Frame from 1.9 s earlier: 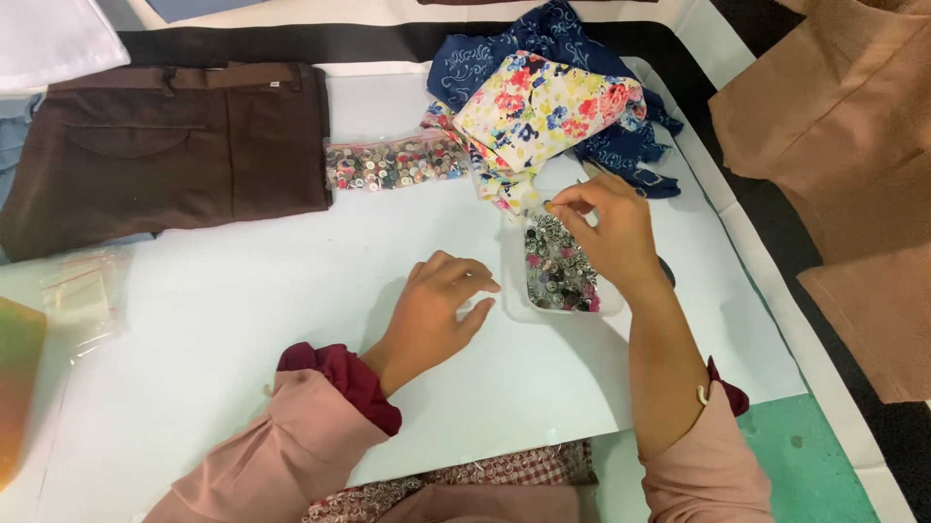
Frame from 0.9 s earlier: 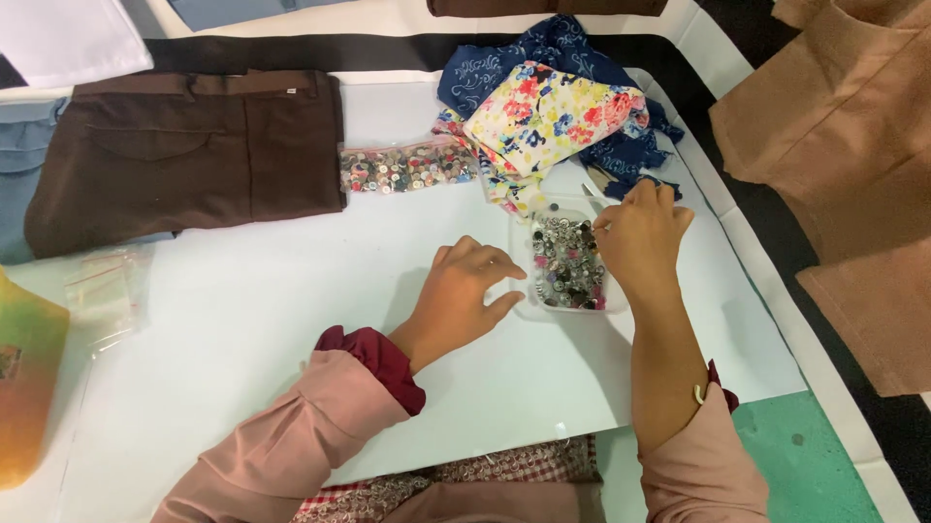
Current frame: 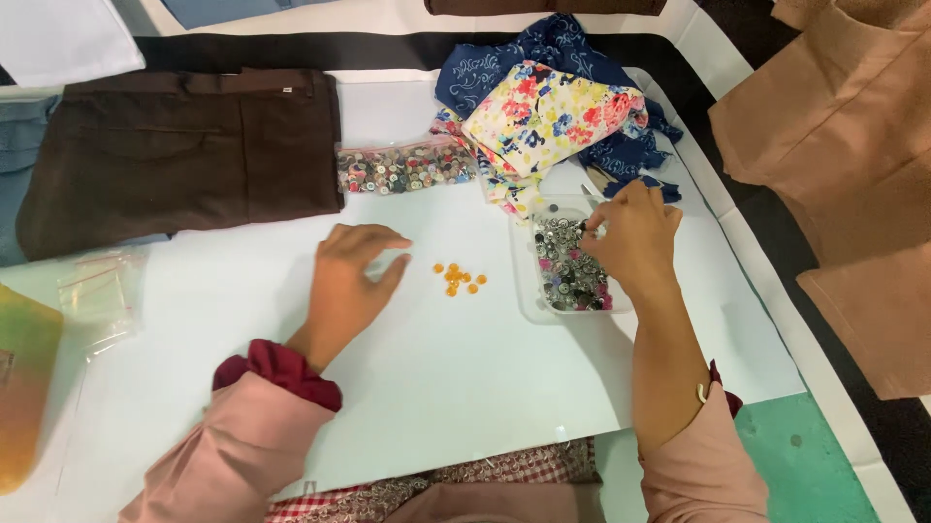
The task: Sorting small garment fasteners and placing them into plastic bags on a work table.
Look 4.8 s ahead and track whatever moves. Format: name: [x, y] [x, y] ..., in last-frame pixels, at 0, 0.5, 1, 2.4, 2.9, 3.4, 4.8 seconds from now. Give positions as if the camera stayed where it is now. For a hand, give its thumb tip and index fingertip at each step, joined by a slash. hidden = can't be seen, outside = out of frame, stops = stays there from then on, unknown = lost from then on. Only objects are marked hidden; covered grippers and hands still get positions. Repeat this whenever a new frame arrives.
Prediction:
small clear zip bag: [97, 298] [97, 298] [88, 308] [402, 266] [391, 255] stops
left hand: [404, 258]/[411, 248] [227, 277]/[231, 268] [116, 340]/[94, 326] [388, 233]/[391, 232] [393, 252]/[384, 256] [393, 255]/[388, 256] [407, 267]/[389, 233]
right hand: [592, 235]/[597, 236] [474, 265]/[480, 266] [338, 304]/[342, 299] [404, 241]/[402, 223] [397, 249]/[397, 240] [395, 255]/[398, 249] [436, 272]/[432, 265]

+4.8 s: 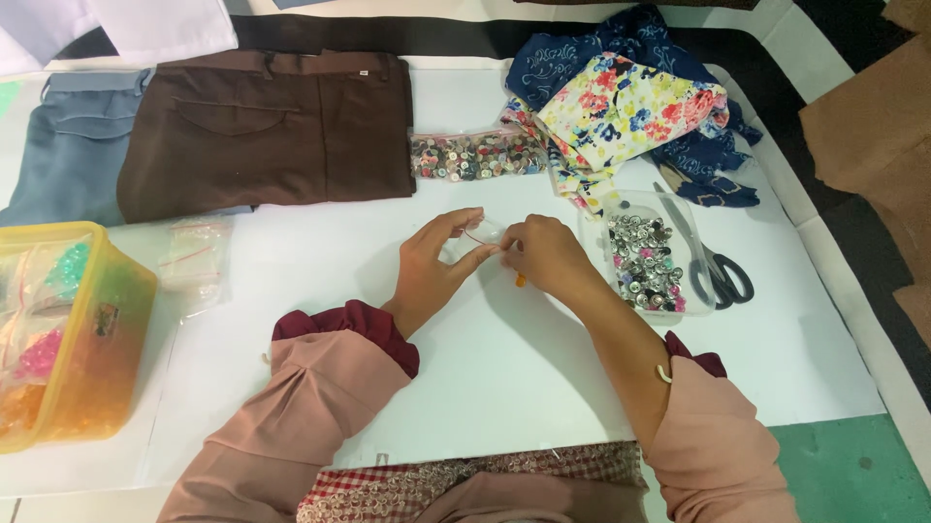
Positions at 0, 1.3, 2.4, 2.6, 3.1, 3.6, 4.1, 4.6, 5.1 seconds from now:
small orange button: hidden [538, 266] [538, 266] [538, 266] [538, 266] [538, 266] [540, 267] [504, 215] hidden
small orange button: [510, 259] [510, 259] [518, 230] [519, 225] [485, 232] hidden hidden hidden hidden
right hand: [510, 257]/[506, 250] [510, 214]/[509, 200] [521, 275]/[521, 271] [515, 230]/[514, 220] [483, 236]/[481, 223] [540, 258]/[534, 254] [548, 269]/[540, 266] [500, 222]/[503, 209] [524, 222]/[516, 208]

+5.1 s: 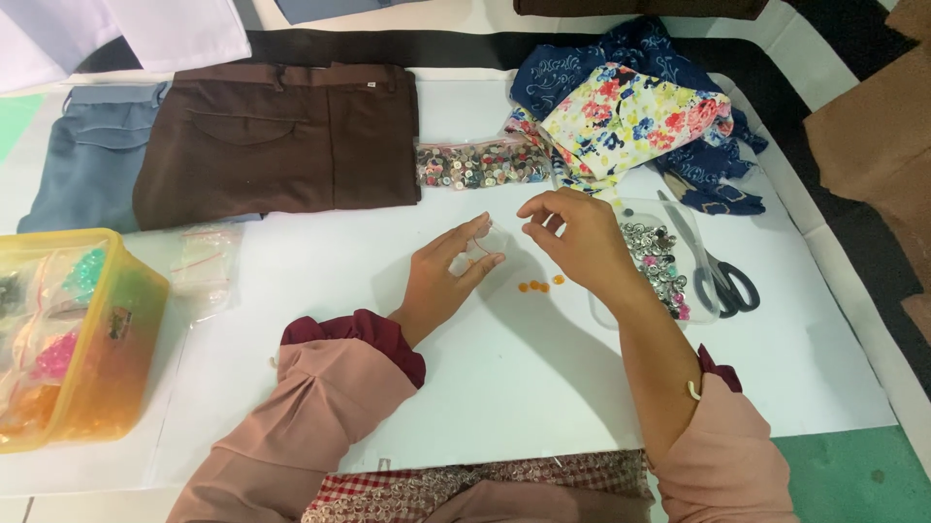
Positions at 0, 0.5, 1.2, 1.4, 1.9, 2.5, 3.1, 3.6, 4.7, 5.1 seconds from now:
small clear zip bag: [479, 248] [485, 244] [482, 245] [478, 245] [476, 239] [480, 241] [480, 240] [481, 250] [443, 259] [356, 283]
small orange button: [524, 288] [524, 288] [524, 288] [524, 288] [515, 258] [502, 215] [492, 228] hidden hidden hidden
small orange button: [543, 288] [543, 288] [531, 227] [495, 227] hidden hidden hidden hidden hidden hidden
left hand: [498, 258]/[488, 217] [498, 257]/[488, 213] [497, 256]/[488, 213] [494, 257]/[485, 214] [484, 247]/[482, 208] [487, 252]/[489, 217] [486, 251]/[485, 208] [474, 243]/[483, 203] [425, 243]/[416, 213] [336, 274]/[321, 247]
right hand: [528, 227]/[521, 213] [560, 304]/[549, 281] [526, 237]/[526, 226] [487, 236]/[489, 219] [519, 291]/[520, 274] [496, 220]/[498, 207] [488, 234]/[487, 222] [491, 256]/[491, 242] [445, 285]/[444, 265] [376, 295]/[372, 275]

